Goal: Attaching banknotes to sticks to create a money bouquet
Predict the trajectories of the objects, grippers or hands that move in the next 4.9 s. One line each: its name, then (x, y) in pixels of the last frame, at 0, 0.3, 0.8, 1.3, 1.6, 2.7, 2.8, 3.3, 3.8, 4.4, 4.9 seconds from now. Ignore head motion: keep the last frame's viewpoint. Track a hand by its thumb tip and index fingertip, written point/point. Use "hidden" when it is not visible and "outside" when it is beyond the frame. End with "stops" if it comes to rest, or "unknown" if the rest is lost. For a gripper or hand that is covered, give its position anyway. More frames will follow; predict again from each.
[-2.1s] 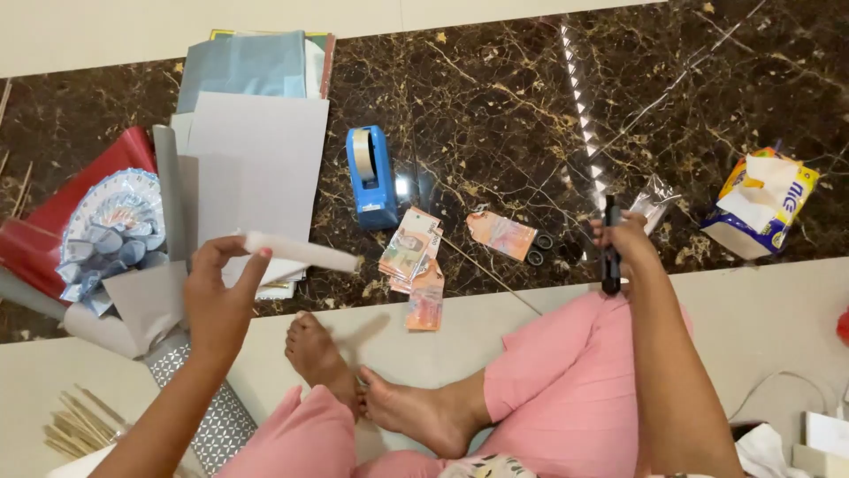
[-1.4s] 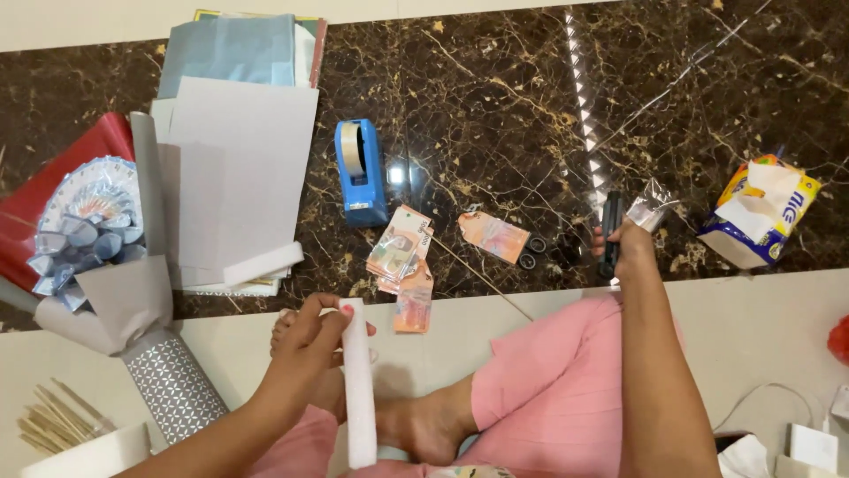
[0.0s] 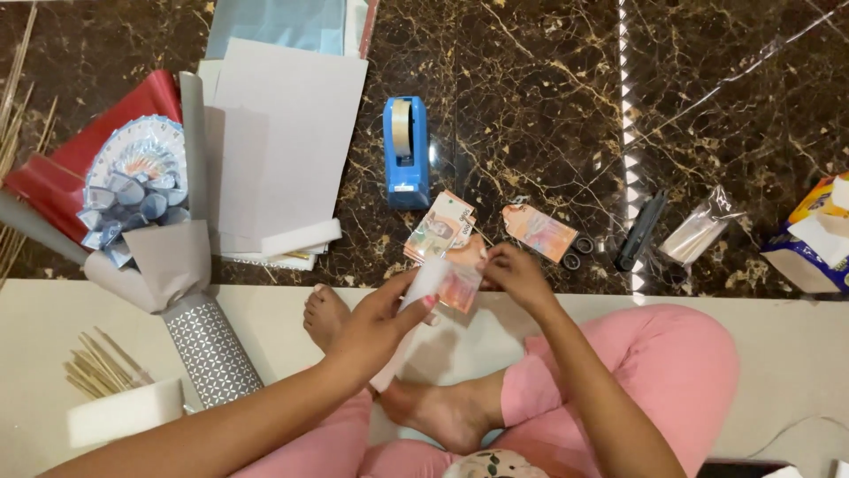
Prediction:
long white foam stick: (411, 316) (417, 316) (421, 353) hidden hidden (412, 391) (411, 395) (438, 367) (433, 394) (424, 366) (421, 347)
orange banknote in plastic sleeve: (462, 276) (516, 273) (499, 284) (497, 289) (491, 296) (515, 334) (517, 342) (514, 317) (457, 331) (392, 324) (377, 368)
left hand: (432, 300)/(427, 268) (427, 303)/(428, 261) (456, 302)/(462, 321) (454, 301)/(459, 291) (453, 302)/(458, 287) (459, 348)/(468, 373) (461, 355)/(476, 381) (468, 339)/(479, 314) (452, 369)/(462, 351) (429, 344)/(436, 304) (429, 372)/(437, 333)
right hand: (483, 269)/(484, 259) (552, 259)/(559, 246) (531, 279)/(543, 261) (530, 285)/(532, 278) (519, 288)/(522, 274) (483, 380)/(460, 313) (483, 387)/(485, 305) (470, 335)/(488, 325) (435, 366)/(473, 357) (443, 366)/(452, 354) (433, 375)/(435, 365)

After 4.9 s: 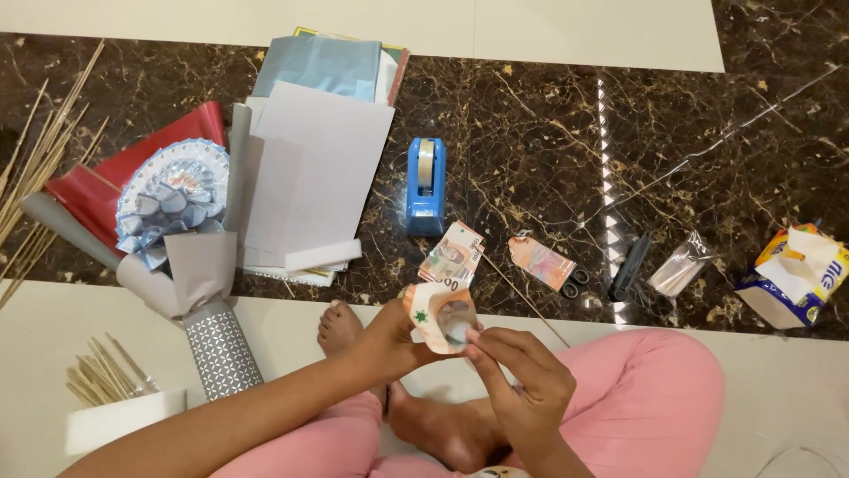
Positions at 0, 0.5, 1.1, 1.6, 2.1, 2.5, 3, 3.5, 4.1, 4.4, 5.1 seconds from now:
long white foam stick: (455, 331) (445, 368) (432, 414) (414, 392) (399, 373) (425, 363) (424, 341) (434, 329) (399, 312) (385, 305) (373, 310)
orange banknote in plastic sleeve: (442, 316) (484, 358) (480, 384) (493, 366) (480, 295) (476, 276) (440, 246) (423, 240) (381, 227) (365, 228) (353, 236)
left hand: (462, 351)/(469, 319) (468, 377)/(477, 361) (458, 405)/(473, 389) (458, 384)/(467, 358) (451, 332)/(443, 330) (459, 319)/(460, 308) (440, 301)/(444, 296) (436, 291)/(436, 284) (404, 267)/(397, 258) (383, 263)/(381, 254) (368, 277)/(371, 264)
right hand: (470, 347)/(473, 337) (499, 367)/(518, 305) (502, 375)/(496, 346) (574, 318)/(552, 308) (730, 379)/(736, 343) (457, 359)/(460, 330) (434, 330)/(443, 309) (441, 302)/(444, 288) (402, 276)/(403, 267) (383, 271)/(385, 263) (426, 190)/(432, 192)

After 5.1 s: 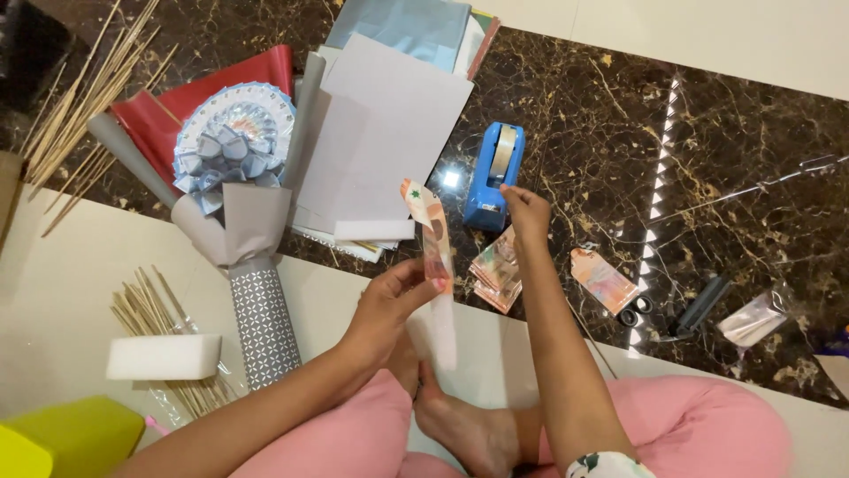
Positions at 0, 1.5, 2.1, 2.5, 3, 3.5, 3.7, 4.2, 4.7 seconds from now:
long white foam stick: (442, 319) (459, 316) (453, 322) (448, 322) (448, 322) (444, 329) (445, 325) (450, 329) (450, 334)
orange banknote in plastic sleeve: (432, 234) (434, 233) (428, 235) (424, 237) (424, 236) (435, 233) (442, 235) (451, 241) (443, 238)
left hand: (444, 283)/(445, 267) (455, 279)/(453, 264) (449, 283)/(447, 270) (445, 283)/(442, 270) (442, 282)/(442, 274) (450, 284)/(448, 266) (459, 287)/(455, 267) (464, 300)/(461, 275) (450, 295)/(453, 274)
right hand: (499, 185)/(503, 188) (455, 321)/(468, 293) (447, 324)/(460, 295) (443, 326)/(454, 298) (448, 329)/(455, 307) (455, 307)/(465, 286) (453, 297)/(464, 278) (461, 295)/(475, 279) (505, 205)/(513, 204)

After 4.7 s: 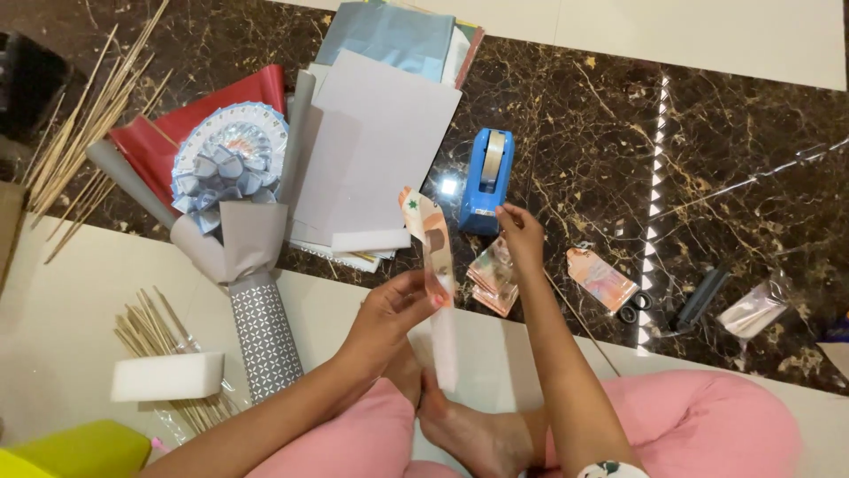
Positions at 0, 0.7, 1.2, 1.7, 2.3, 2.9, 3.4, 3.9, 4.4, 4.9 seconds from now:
long white foam stick: (443, 337) (440, 332) (434, 338) (433, 337) (433, 336) (450, 347) (458, 336) (468, 339) (464, 346) (464, 349)
orange banknote in plastic sleeve: (432, 243) (421, 233) (423, 233) (431, 231) (451, 239) (461, 245) (454, 276) (457, 312) (454, 299) (454, 304)
left hand: (441, 299)/(444, 279) (434, 288)/(436, 272) (434, 285)/(436, 267) (439, 283)/(434, 261) (448, 297)/(441, 268) (464, 310)/(460, 275) (461, 318)/(460, 304) (462, 330)/(478, 298) (463, 339)/(473, 307) (461, 344)/(473, 293)
right hand: (496, 208)/(504, 207) (484, 218)/(486, 221) (486, 224)/(491, 231) (463, 290)/(466, 291) (453, 290)/(460, 288) (460, 300)/(475, 297) (482, 328)/(482, 319) (492, 343)/(486, 334) (482, 349)/(480, 341) (483, 348)/(499, 333)

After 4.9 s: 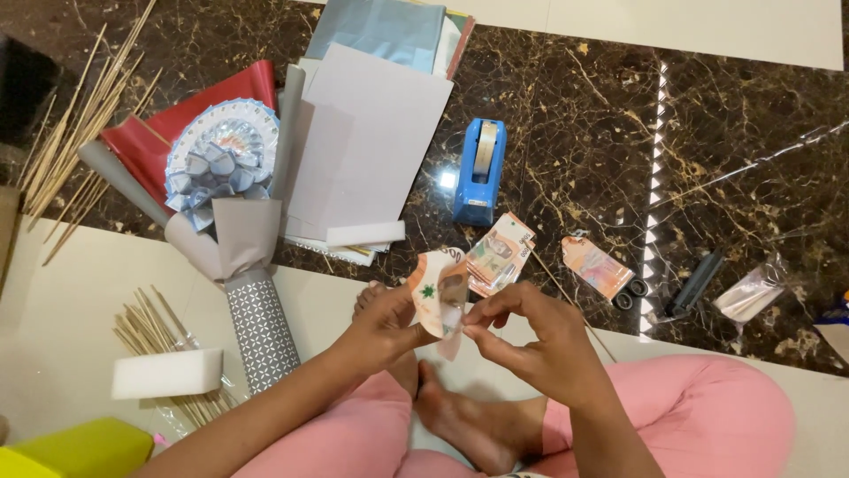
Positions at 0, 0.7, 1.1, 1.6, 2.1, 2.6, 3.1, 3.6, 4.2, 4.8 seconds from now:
long white foam stick: (450, 335) (450, 343) (455, 352) (455, 350) (455, 348) (449, 354) (443, 335) (488, 328) (537, 329) (555, 352)
orange banknote in plastic sleeve: (439, 291) (438, 301) (437, 307) (445, 359) (435, 330) (440, 283) (463, 239) (482, 264) (536, 256) (548, 229)
orange banknote in plastic sleeve: (597, 267) (597, 267) (597, 267) (597, 267) (597, 267) (597, 267) (597, 267) (597, 267) (594, 270) (579, 259)
left hand: (447, 330)/(460, 280) (445, 339)/(460, 320) (448, 354)/(464, 330) (455, 355)/(467, 355) (447, 345)/(465, 320) (451, 329)/(452, 288) (448, 299)/(458, 285) (492, 317)/(489, 292) (545, 300)/(527, 285) (556, 300)/(547, 279)
right hand: (468, 333)/(483, 318) (471, 328)/(481, 301) (476, 343)/(493, 317) (470, 348)/(484, 320) (475, 333)/(488, 307) (466, 325)/(486, 302) (456, 305)/(472, 252) (534, 321)/(534, 295) (599, 289)/(620, 268) (582, 285)/(612, 284)

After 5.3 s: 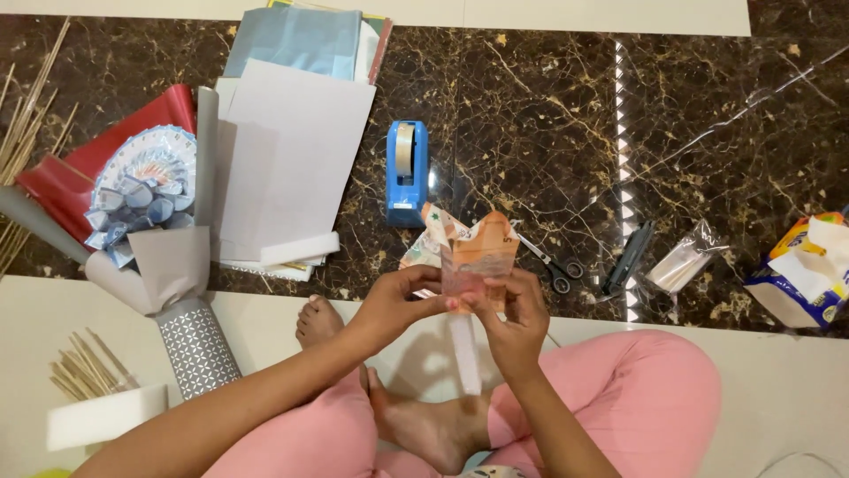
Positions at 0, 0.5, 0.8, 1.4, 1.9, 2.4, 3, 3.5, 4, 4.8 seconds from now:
orange banknote in plastic sleeve: (439, 232) (442, 235) (425, 225) (435, 286) (453, 305) (472, 318) (480, 315) (483, 318) (487, 293) (481, 282)
orange banknote in plastic sleeve: (480, 260) (474, 270) (466, 257) (472, 307) (491, 321) (510, 336) (515, 325) (518, 324) (524, 298) (511, 289)
left hand: (459, 301)/(453, 274) (449, 299)/(446, 281) (443, 297)/(440, 286) (452, 329)/(455, 308) (457, 320)/(456, 292) (462, 324)/(465, 291) (462, 325)/(468, 293) (457, 327)/(467, 300) (456, 324)/(460, 293) (440, 296)/(439, 280)
right hand: (466, 292)/(489, 278) (477, 301)/(477, 291) (469, 312)/(479, 277) (471, 310)/(476, 309) (467, 327)/(483, 335) (451, 331)/(473, 286) (448, 331)/(480, 280) (456, 328)/(472, 300) (461, 326)/(480, 281) (531, 313)/(543, 295)

